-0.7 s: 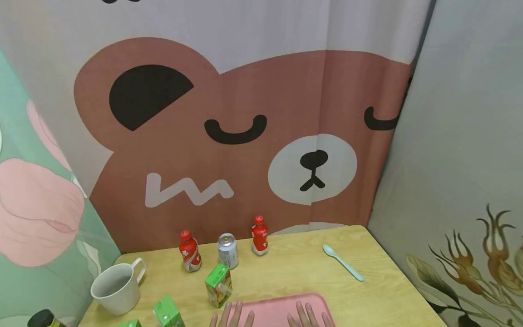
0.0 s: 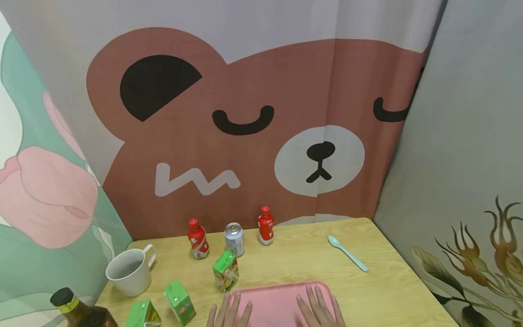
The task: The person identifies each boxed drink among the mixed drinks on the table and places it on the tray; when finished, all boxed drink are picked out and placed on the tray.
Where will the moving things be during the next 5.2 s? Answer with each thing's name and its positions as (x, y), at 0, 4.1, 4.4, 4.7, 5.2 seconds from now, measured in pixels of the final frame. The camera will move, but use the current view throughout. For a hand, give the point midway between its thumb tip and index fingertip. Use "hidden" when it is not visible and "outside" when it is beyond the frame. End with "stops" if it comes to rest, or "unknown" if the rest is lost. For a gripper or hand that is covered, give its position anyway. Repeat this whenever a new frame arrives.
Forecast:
green juice box with white lettering: hidden outside (211, 315) (241, 295) (254, 283)
left hand: (258, 323) outside (219, 308) (247, 288) (261, 278)
right hand: (296, 318) (343, 298) stops

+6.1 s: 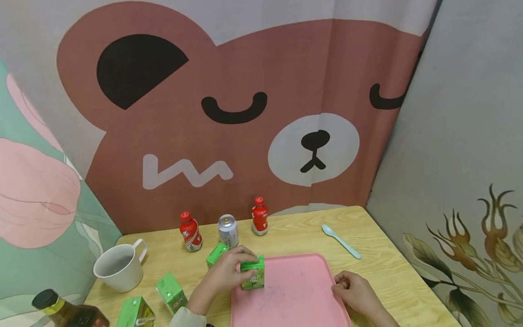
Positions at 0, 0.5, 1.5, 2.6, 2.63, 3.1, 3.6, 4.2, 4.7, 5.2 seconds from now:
green and red juice box: (217, 255) (217, 255) (221, 262) (220, 261) (220, 261) (218, 257) (229, 233) (270, 239) (280, 255) (285, 268)
left hand: (260, 268) (255, 258) (228, 255) (227, 254) (227, 254) (225, 249) (239, 227) (282, 232) (293, 250) (297, 261)

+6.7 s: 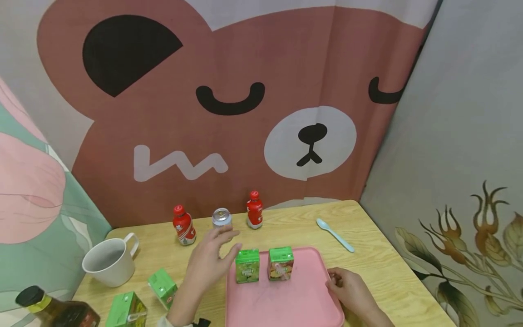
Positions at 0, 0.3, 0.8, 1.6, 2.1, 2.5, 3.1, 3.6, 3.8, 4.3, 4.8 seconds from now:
green lemon tea carton: (164, 288) (164, 288) (164, 288) (169, 277) (191, 274) (191, 275) (192, 274) (195, 273) (198, 262) (235, 249) (300, 245)
left hand: (242, 242) (197, 256) (174, 270) (171, 269) (196, 269) (197, 269) (199, 267) (201, 264) (206, 254) (246, 239) (309, 236)

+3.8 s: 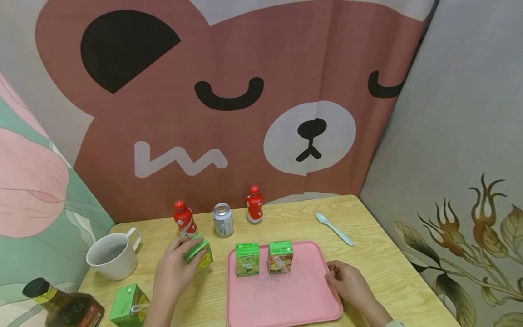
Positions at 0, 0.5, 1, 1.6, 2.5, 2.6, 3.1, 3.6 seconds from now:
green lemon tea carton: (199, 254) (234, 239) (296, 236) (314, 244) (312, 251) stops
left hand: (206, 248) (245, 233) (308, 230) (326, 238) (324, 246) stops

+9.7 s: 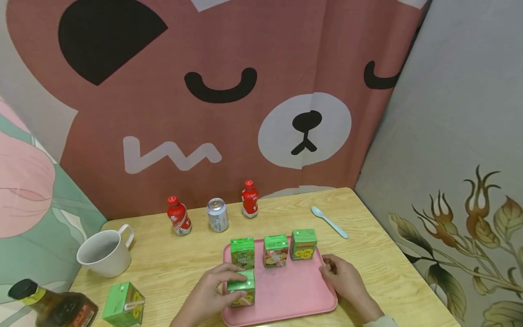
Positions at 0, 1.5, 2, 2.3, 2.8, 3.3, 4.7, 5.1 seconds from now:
green lemon tea carton with straw: (124, 304) (124, 304) (124, 304) (127, 303) (134, 298) (134, 297) (198, 254) (254, 255)
left hand: (249, 289) (149, 286) (131, 289) (128, 296) (134, 286) (136, 287) (204, 253) (265, 254)

